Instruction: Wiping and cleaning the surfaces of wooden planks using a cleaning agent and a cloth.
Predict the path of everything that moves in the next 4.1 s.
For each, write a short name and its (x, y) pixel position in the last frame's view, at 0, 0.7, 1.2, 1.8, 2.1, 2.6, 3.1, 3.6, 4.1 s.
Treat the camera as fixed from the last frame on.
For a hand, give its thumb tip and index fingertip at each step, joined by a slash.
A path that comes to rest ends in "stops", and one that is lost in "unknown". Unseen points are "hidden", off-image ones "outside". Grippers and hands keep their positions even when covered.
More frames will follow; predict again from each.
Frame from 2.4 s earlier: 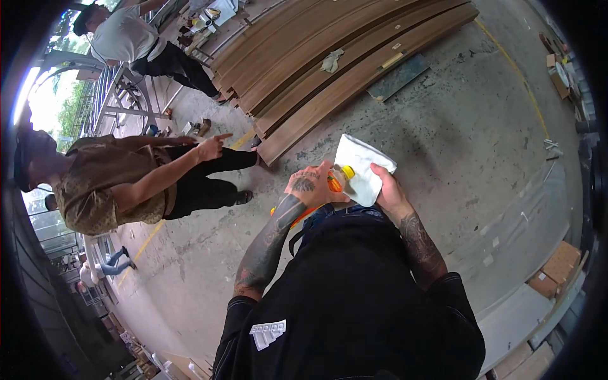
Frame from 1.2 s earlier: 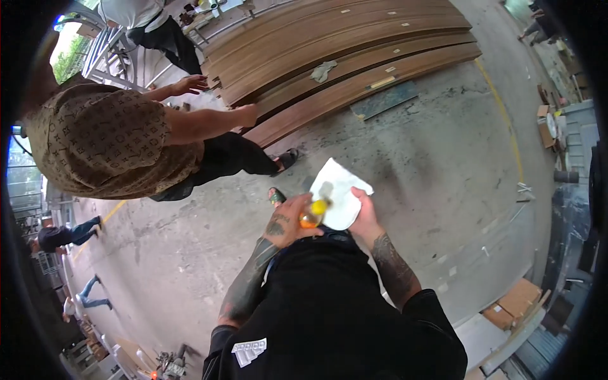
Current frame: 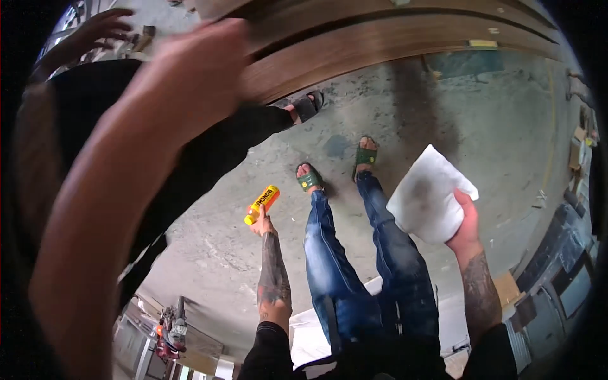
white folded cloth: (430, 196) (389, 161) (373, 137) (361, 85) (296, 57) (222, 110) (210, 104) (207, 107) (261, 83)
left hand: (258, 204)/(248, 205) (272, 193)/(268, 197) (210, 111)/(217, 107) (171, 120)/(179, 133) (181, 113)/(194, 113) (195, 100)/(209, 94) (197, 114)/(190, 108) (191, 135)/(165, 126) (222, 130)/(191, 93)
right hand: (458, 192)/(435, 183) (410, 146)/(387, 146) (392, 128)/(369, 127) (373, 77)/(360, 80) (297, 77)/(294, 44) (232, 127)/(207, 117) (208, 119)/(193, 111) (205, 124)/(188, 117) (265, 102)/(247, 85)

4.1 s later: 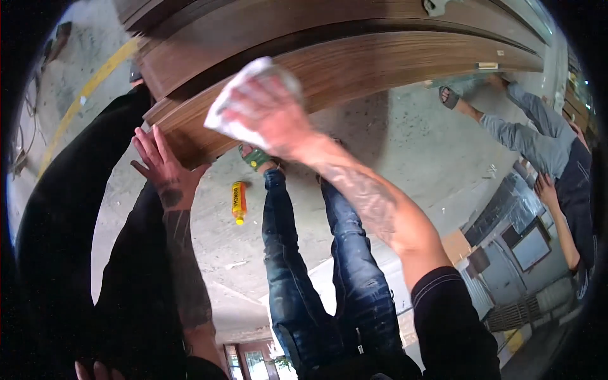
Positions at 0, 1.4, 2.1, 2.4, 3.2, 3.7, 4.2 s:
white folded cloth: (252, 100) (465, 47) (449, 65) (494, 57) (506, 59) (512, 53) (511, 54)
left hand: (201, 159)/(154, 125) (295, 117)/(283, 42) (276, 129)/(251, 62) (268, 129)/(245, 60) (389, 90)/(391, 37) (481, 85)/(479, 69) (480, 71)/(478, 76)
right hand: (257, 123)/(234, 105) (442, 37)/(463, 33) (431, 60)/(448, 51) (482, 46)/(492, 48) (499, 49)/(505, 52) (501, 52)/(510, 45) (504, 52)/(509, 44)

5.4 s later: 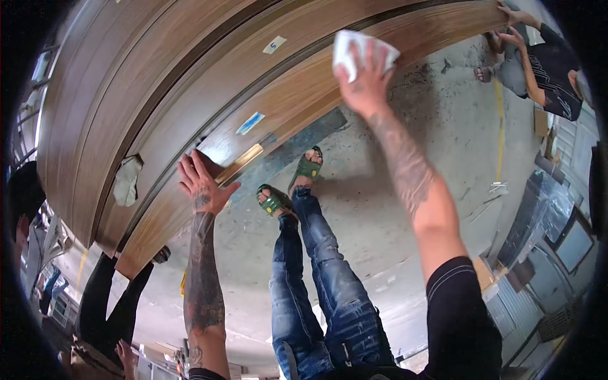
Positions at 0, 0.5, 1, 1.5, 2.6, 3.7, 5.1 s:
white folded cloth: (363, 54) (272, 119) (265, 116) (361, 155) (333, 273) (390, 278) (357, 290)
left hand: (235, 185)/(192, 151) (239, 179)/(203, 135) (229, 185)/(197, 144) (261, 190)/(226, 165) (263, 276)/(265, 267) outside/(469, 367) (373, 314)/(373, 306)
right hand: (338, 68)/(352, 42) (264, 149)/(253, 115) (252, 139)/(241, 113) (361, 161)/(361, 147) (369, 270)/(339, 257) (404, 279)/(391, 270) (365, 301)/(358, 288)

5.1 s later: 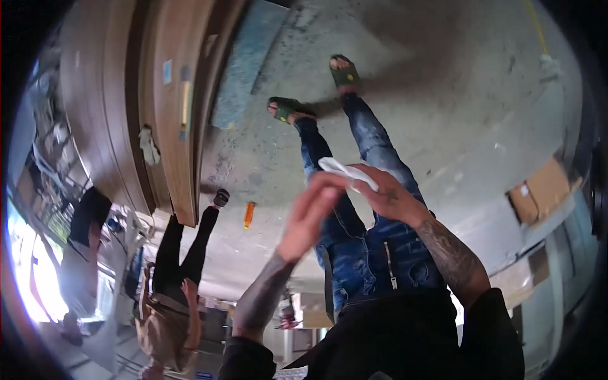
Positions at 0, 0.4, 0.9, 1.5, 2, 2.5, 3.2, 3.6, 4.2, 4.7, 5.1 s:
white folded cloth: (347, 173) (357, 182) (374, 183) (390, 170) (377, 168) (377, 168) (373, 166) (370, 147) (367, 142) (353, 145) (399, 75)
left hand: (332, 196)/(351, 189) (266, 118)/(245, 97) (250, 63)/(214, 54) (331, 176)/(309, 163) (339, 176)/(320, 171) (342, 174)/(325, 172) (340, 172)/(322, 168) (340, 172)/(321, 166) (336, 170)/(321, 164) (335, 162)/(317, 158) (282, 181)/(285, 178)
right hand: (360, 186)/(350, 170) (363, 190)/(356, 179) (376, 182)/(371, 177) (374, 168)/(372, 167) (375, 168)/(381, 167) (377, 166)/(382, 167) (374, 164)/(381, 166) (371, 141)/(365, 149) (367, 138)/(364, 140) (361, 134)/(363, 132) (391, 83)/(388, 82)

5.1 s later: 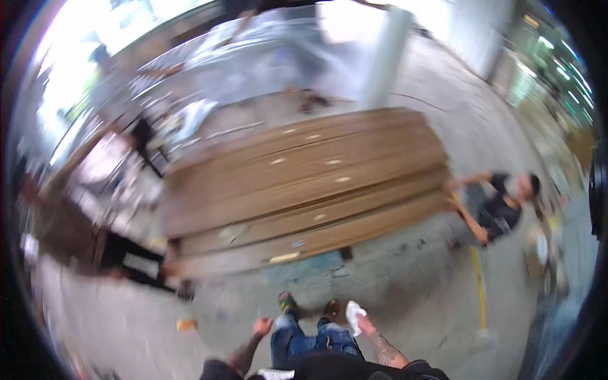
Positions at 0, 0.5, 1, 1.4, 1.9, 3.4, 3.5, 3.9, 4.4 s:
white folded cloth: (355, 316) (349, 309) (338, 320) (350, 315) (326, 301) (370, 233) (379, 253) (322, 290) (245, 337)
left hand: (270, 323)/(268, 325) (263, 320)/(262, 326) (243, 308)/(248, 315) (252, 329)/(261, 331) (265, 345)/(268, 342) (281, 269)/(276, 245) (283, 275)/(274, 254) (267, 344)/(256, 340) (235, 335)/(233, 332)
right hand: (351, 317)/(348, 318) (347, 308)/(346, 310) (332, 317)/(332, 317) (350, 312)/(352, 314) (344, 296)/(333, 292) (366, 237)/(371, 229) (380, 245)/(382, 245) (336, 279)/(325, 277) (246, 339)/(247, 334)

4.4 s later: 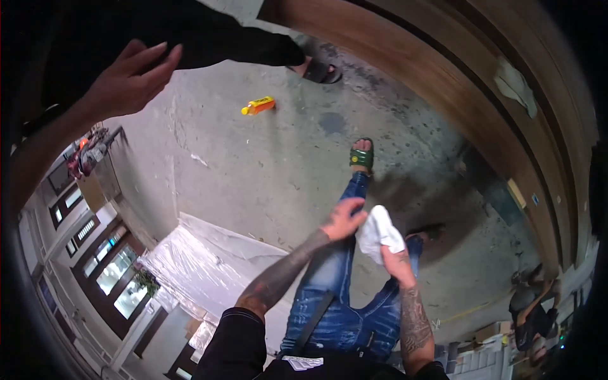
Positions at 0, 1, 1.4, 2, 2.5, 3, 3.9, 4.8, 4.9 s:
white folded cloth: (379, 234) (373, 219) (411, 228) (404, 231) (399, 235) (402, 252) (505, 247) (530, 219) (540, 235)
orange bottle with yellow cap: (259, 105) (340, 168) (376, 237) (387, 249) (395, 150) (388, 127) (401, 133) stops
left hand: (364, 215)/(362, 201) (333, 182)/(344, 162) (377, 241)/(384, 230) (386, 249)/(392, 233) (381, 150)/(382, 133) (375, 114)/(367, 108) (426, 219)/(448, 201) (480, 174)/(512, 151) (480, 174)/(513, 150)
right hand: (382, 245)/(384, 229) (374, 230)/(377, 218) (411, 238)/(412, 227) (402, 237)/(399, 233) (399, 240)/(398, 232) (400, 259)/(403, 247) (499, 253)/(506, 246) (523, 213)/(536, 213) (537, 226)/(544, 231)

